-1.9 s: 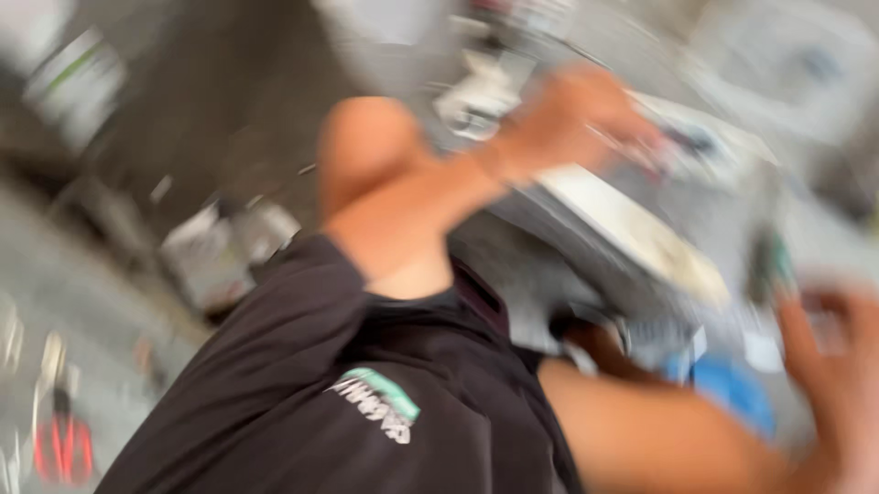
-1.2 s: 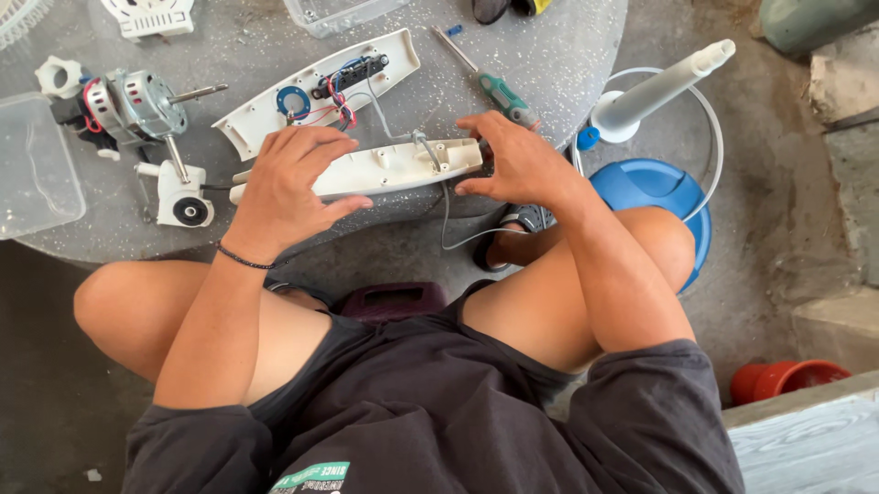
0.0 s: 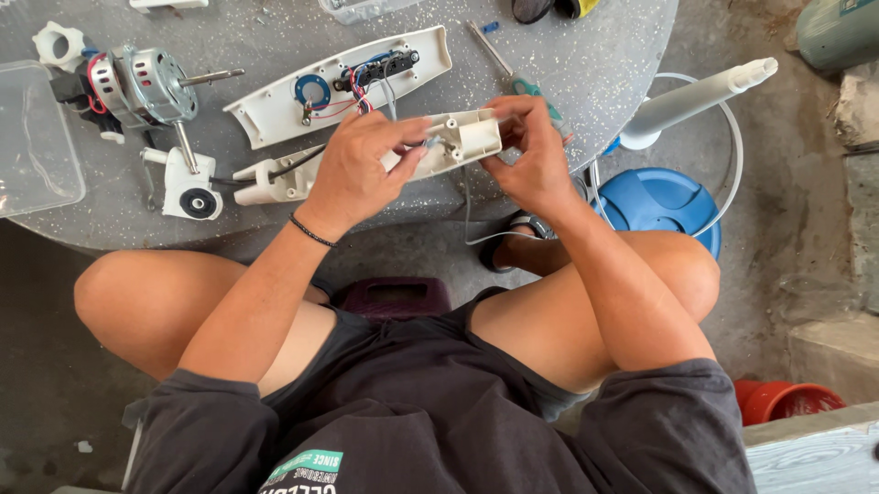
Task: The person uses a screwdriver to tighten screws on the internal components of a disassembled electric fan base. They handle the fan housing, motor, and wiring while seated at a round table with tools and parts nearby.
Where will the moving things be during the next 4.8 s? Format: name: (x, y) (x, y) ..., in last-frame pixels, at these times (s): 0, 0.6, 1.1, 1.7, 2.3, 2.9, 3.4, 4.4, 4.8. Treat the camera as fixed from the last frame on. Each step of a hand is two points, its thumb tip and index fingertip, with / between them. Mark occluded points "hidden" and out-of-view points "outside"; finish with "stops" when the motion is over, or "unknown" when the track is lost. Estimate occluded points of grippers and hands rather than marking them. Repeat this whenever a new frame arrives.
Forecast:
white plastic housing half with forked end: (371, 158) (363, 166) (356, 167) (353, 156) (346, 155) stops
small blue plastic cord clamp: (490, 26) (490, 26) (490, 26) (490, 26) (490, 26) (490, 26) (490, 26) (468, 42) (464, 93)
grey power cord: (464, 181) (462, 191) (460, 190) (461, 182) (443, 182) stops
left hand: (422, 152)/(426, 131) (419, 171)/(425, 171) (424, 167)/(408, 129) (412, 169)/(421, 141) (413, 176)/(422, 143) (413, 170)/(419, 142) stops
right hand: (476, 157)/(496, 118) (472, 169)/(472, 122) (465, 168)/(456, 120) (461, 159)/(454, 108) (480, 142)/(473, 94) (496, 133)/(490, 115) (514, 48)/(505, 31) (487, 56)/(473, 30) (480, 96)/(458, 71)

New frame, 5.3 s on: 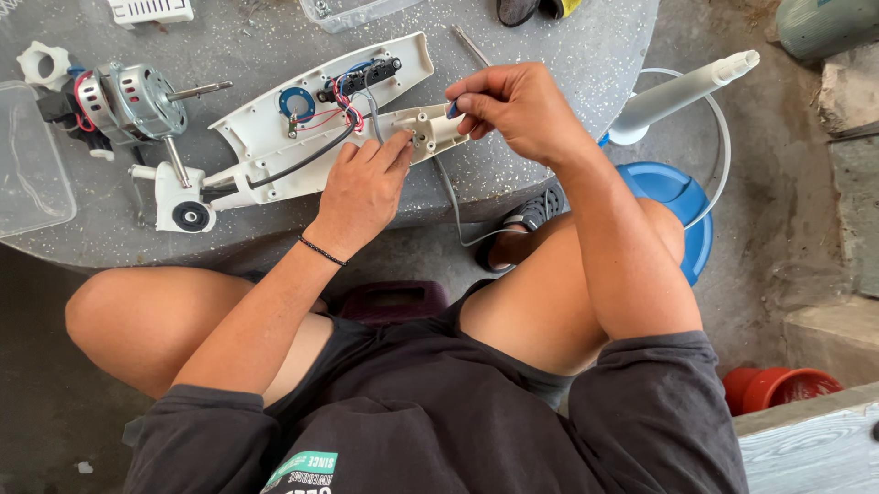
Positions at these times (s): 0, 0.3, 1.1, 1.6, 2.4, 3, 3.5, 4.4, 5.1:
small blue plastic cord clamp: (453, 108) (424, 117) (420, 127) (418, 133) (415, 138) (439, 124) (423, 134) hidden (418, 138)
right hand: (463, 101)/(451, 97) (433, 122)/(427, 112) (417, 130)/(419, 128) (429, 134)/(431, 126) (422, 146)/(439, 142) (450, 119)/(452, 127) (436, 129)/(425, 124) (419, 134)/(422, 134) (422, 154)/(427, 132)

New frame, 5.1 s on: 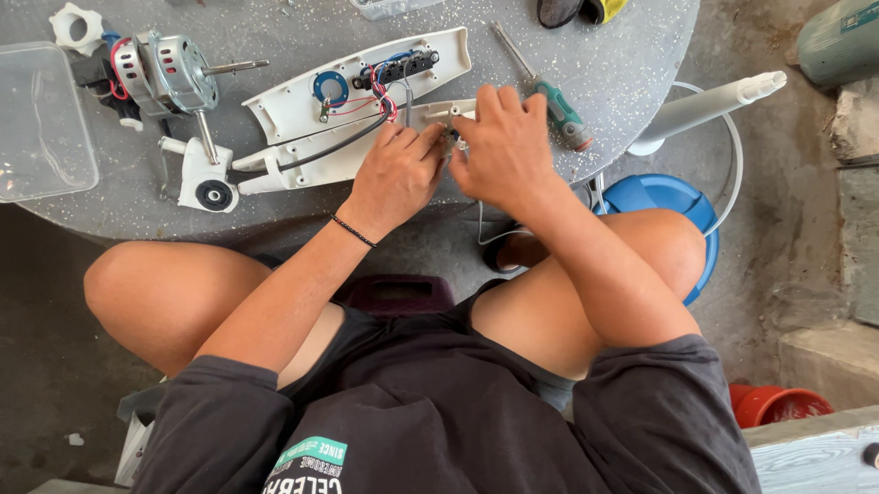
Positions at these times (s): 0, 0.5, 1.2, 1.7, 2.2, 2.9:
left hand: (439, 162)/(440, 144) (428, 142)/(433, 123) (443, 145)/(444, 127) (441, 151)/(447, 134) (445, 148)/(444, 134) (439, 143)/(442, 129)
right hand: (455, 150)/(462, 129) (449, 120)/(466, 121) (462, 120)/(474, 113) (473, 123)/(481, 126) (463, 124)/(472, 117) (471, 118)/(481, 120)

